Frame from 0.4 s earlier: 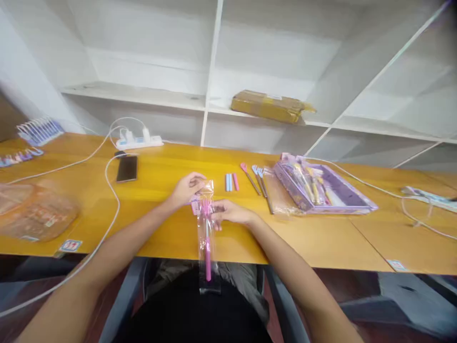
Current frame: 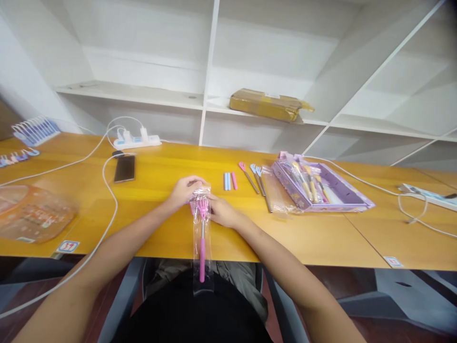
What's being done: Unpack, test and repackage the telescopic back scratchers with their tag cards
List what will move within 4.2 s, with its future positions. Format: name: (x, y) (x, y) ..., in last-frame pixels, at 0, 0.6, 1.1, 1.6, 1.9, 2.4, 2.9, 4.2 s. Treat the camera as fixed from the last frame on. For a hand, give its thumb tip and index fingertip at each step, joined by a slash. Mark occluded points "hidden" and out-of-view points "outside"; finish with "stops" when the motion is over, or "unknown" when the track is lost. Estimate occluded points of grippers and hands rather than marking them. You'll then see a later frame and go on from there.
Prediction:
pink back scratcher packed in clear sleeve: (203, 240) (204, 250) (204, 252) (204, 254) (203, 254) (204, 253) (204, 254) (204, 261)
pink tag card: hidden (215, 198) (221, 185) (214, 186) (214, 184) (214, 184) (207, 197) (208, 209)
left hand: (204, 183)/(206, 184) (207, 189)/(207, 188) (206, 187)/(204, 183) (209, 185)/(202, 187) (209, 184)/(202, 185) (209, 183)/(203, 186) (207, 183)/(201, 187) (214, 208)/(212, 203)
right hand: (202, 213)/(195, 206) (211, 208)/(208, 202) (222, 183)/(221, 190) (218, 187)/(220, 187) (219, 185)/(220, 184) (215, 188)/(219, 184) (214, 194)/(210, 193) (215, 197)/(214, 204)

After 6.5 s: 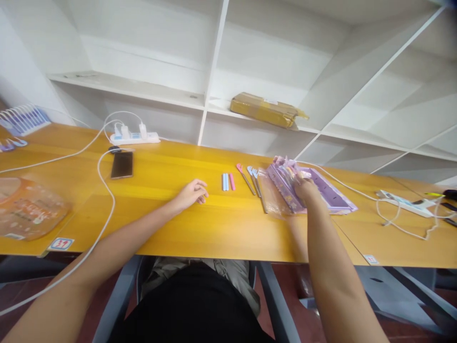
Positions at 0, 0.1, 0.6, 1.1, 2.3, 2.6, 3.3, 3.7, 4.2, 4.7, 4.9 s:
telescopic back scratcher with pink claw: (245, 179) (245, 179) (245, 179) (246, 175) (222, 187) (241, 178) (245, 180) (242, 181) (238, 182) (234, 180) (233, 185)
pink handle grip: (232, 181) (232, 181) (232, 181) (232, 181) (210, 198) (204, 186) (208, 192) (205, 192) (204, 194) (198, 187) (200, 190)
left hand: (206, 192)/(204, 187) (206, 193)/(205, 188) (204, 194)/(205, 190) (206, 197)/(207, 194) (213, 195)/(209, 188) (208, 189)/(207, 190) (211, 192)/(213, 196) (208, 192)/(212, 188) (210, 193)/(212, 192) (202, 187)/(205, 185) (203, 190)/(207, 189)
right hand: (295, 181)/(296, 175) (296, 177)/(301, 171) (243, 179)/(247, 179) (249, 180)/(246, 178) (210, 198)/(211, 199) (225, 177)/(221, 188) (240, 169)/(234, 177) (240, 172)/(232, 178) (235, 176)/(227, 181) (256, 164)/(241, 170) (242, 169)/(237, 178)

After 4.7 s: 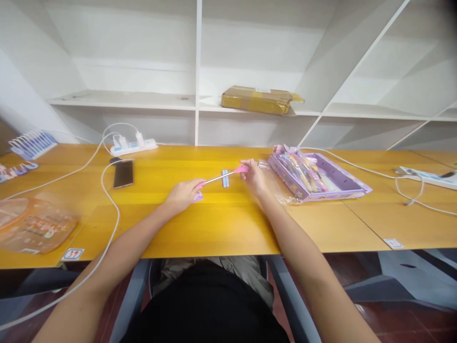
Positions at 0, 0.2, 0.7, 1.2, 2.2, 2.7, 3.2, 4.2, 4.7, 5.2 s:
telescopic back scratcher with pink claw: (225, 175) (225, 181) (224, 183) (220, 185) (216, 189) (215, 189) (214, 191) (214, 197) (233, 223) (240, 233)
pink handle grip: (198, 187) (200, 190) (200, 190) (201, 192) (202, 193) (203, 193) (203, 195) (199, 199) (140, 225) (150, 237)
left hand: (201, 187)/(204, 184) (202, 190)/(206, 188) (202, 190)/(206, 188) (203, 192)/(206, 190) (204, 194)/(206, 191) (204, 194)/(206, 192) (205, 195)/(207, 194) (207, 206)/(204, 202) (130, 223)/(135, 222) (152, 239)/(146, 242)
right hand: (253, 157)/(239, 165) (239, 164)/(236, 174) (235, 169)/(234, 177) (229, 174)/(227, 180) (223, 179)/(218, 183) (220, 181)/(216, 185) (218, 182)/(212, 185) (225, 197)/(223, 200) (326, 219)/(311, 210) (328, 231)/(328, 231)

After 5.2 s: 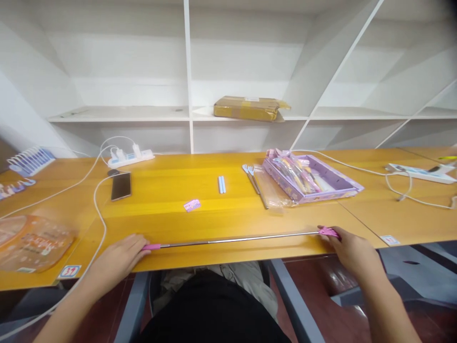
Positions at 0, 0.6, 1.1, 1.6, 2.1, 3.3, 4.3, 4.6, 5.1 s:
telescopic back scratcher with pink claw: (239, 239) (236, 225) (217, 235) (216, 238) (218, 229) (243, 226) (212, 234) (210, 236) (228, 222)
pink handle grip: (150, 248) (179, 239) (200, 239) (200, 241) (184, 238) (153, 245) (195, 238) (193, 240) (130, 242)
left hand: (151, 250)/(145, 253) (177, 245)/(181, 241) (200, 243)/(194, 246) (202, 243)/(195, 247) (176, 238)/(174, 243) (153, 247)/(149, 249) (198, 242)/(195, 245) (198, 241)/(185, 248) (137, 240)/(126, 246)
right hand: (327, 232)/(327, 232) (287, 224)/(296, 222) (235, 233)/(240, 238) (234, 236)/(237, 239) (262, 226)/(258, 228) (336, 215)/(329, 213) (227, 234)/(224, 235) (226, 234)/(228, 238) (333, 211)/(335, 221)

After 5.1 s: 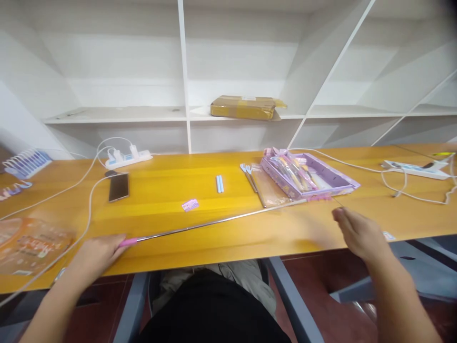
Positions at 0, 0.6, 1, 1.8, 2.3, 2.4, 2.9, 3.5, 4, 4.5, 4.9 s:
telescopic back scratcher with pink claw: (225, 220) (233, 248) (246, 238) (213, 239) (215, 239) (215, 238) (214, 239) (208, 213) (221, 221) (212, 252) (216, 241)
pink handle grip: (126, 243) (133, 254) (141, 249) (198, 241) (198, 240) (198, 240) (198, 241) (200, 227) (209, 233) hidden hidden
clear plastic sleeve: hidden hidden hidden hidden hidden (268, 186) (273, 184) (181, 209) (207, 235) (165, 205) (161, 208)
left hand: (134, 240)/(123, 247) (137, 255)/(130, 257) (146, 253)/(139, 257) (202, 243)/(194, 249) (202, 242)/(194, 250) (202, 241)/(194, 249) (202, 241)/(195, 249) (204, 243)/(208, 239) (210, 253)/(208, 259) (184, 223)/(182, 224) (180, 221)/(176, 220)
right hand: (327, 207)/(329, 217) (340, 238)/(326, 238) (355, 216)/(350, 222) (224, 233)/(222, 242) (251, 198)/(250, 202) (263, 187)/(268, 186) (278, 186)/(280, 189) (212, 240)/(210, 246) (212, 230)/(210, 233) (219, 259)/(222, 270) (220, 246)/(218, 258)

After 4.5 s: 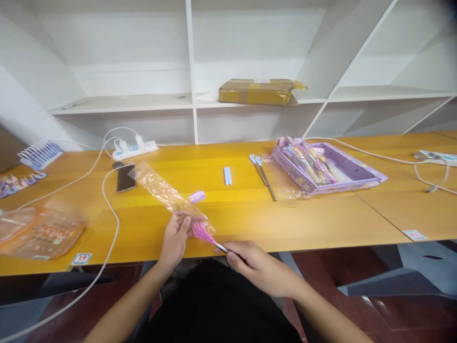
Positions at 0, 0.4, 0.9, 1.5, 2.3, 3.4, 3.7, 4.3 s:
telescopic back scratcher with pink claw: (220, 247) (224, 236) (219, 238) (219, 235) (202, 228) (186, 211) (191, 210) (191, 213)
pink handle grip: hidden hidden hidden hidden (225, 244) (199, 230) (202, 230) (203, 232)
clear plastic sleeve: (171, 198) (168, 201) (176, 201) (186, 193) (170, 207) (188, 214) stops
left hand: (191, 216)/(189, 217) (187, 214)/(183, 213) (197, 221)/(198, 218) (201, 225)/(209, 230) (185, 216)/(188, 219) (201, 227)/(206, 233) (206, 230)/(209, 240) (208, 233)/(210, 240)
right hand: (227, 255)/(230, 266) (228, 241)/(225, 252) (221, 244)/(209, 237) (217, 237)/(213, 219) (237, 260)/(224, 243) (227, 244)/(217, 234) (221, 257)/(215, 252) (221, 259)/(213, 258)

